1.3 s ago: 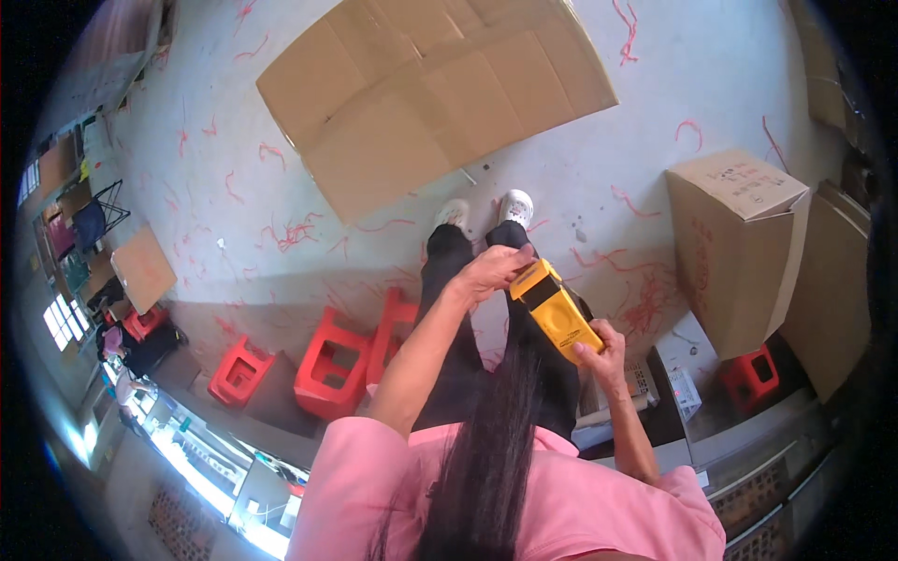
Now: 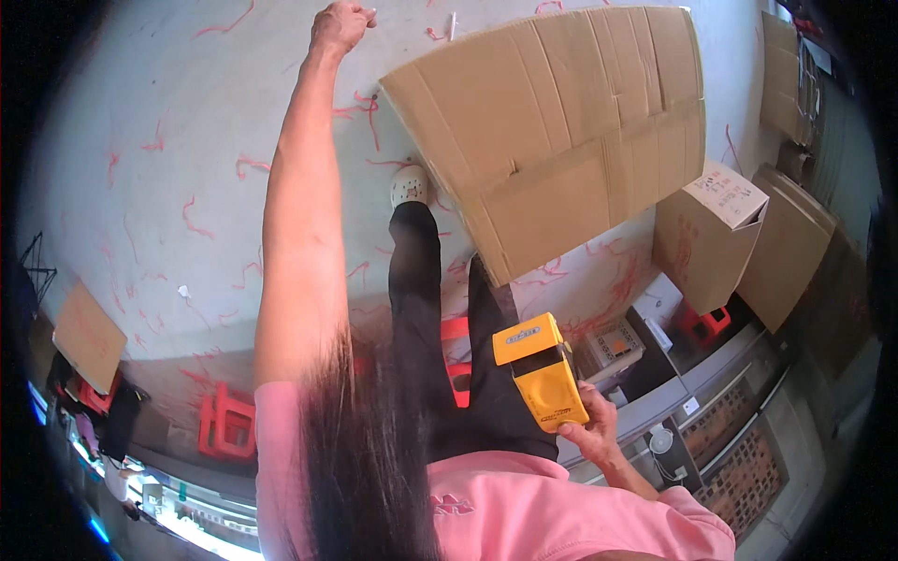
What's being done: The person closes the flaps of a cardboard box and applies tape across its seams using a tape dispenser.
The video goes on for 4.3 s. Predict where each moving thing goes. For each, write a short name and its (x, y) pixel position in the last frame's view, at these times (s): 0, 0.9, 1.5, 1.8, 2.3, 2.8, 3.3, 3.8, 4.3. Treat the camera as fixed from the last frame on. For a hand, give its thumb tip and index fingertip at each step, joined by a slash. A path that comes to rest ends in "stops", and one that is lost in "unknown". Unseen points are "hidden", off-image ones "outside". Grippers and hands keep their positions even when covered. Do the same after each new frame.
large brown cardboard box: (554, 133) (555, 171) (491, 179) (486, 163) (510, 160) (532, 127) (594, 126) stops
yellow tape dispenser: (542, 372) (522, 336) (527, 342) (518, 336) (527, 333) (536, 330) (547, 326) (555, 332) (576, 332)
left hand: (368, 12)/(363, 24) (414, 66)/(396, 46) (381, 42)/(360, 29) (380, 39)/(350, 29) (383, 25)/(350, 42) (380, 3)/outside (521, 100)/(506, 43) (448, 147)/(440, 106) (287, 412)/(294, 415)
right hand: (557, 430)/(569, 406) (544, 386)/(552, 365) (541, 370)/(545, 361) (531, 360)/(529, 355) (475, 276)/(478, 270) (465, 272)/(473, 263) (546, 342)/(553, 340) (553, 351)/(558, 343) (566, 342)/(574, 333)

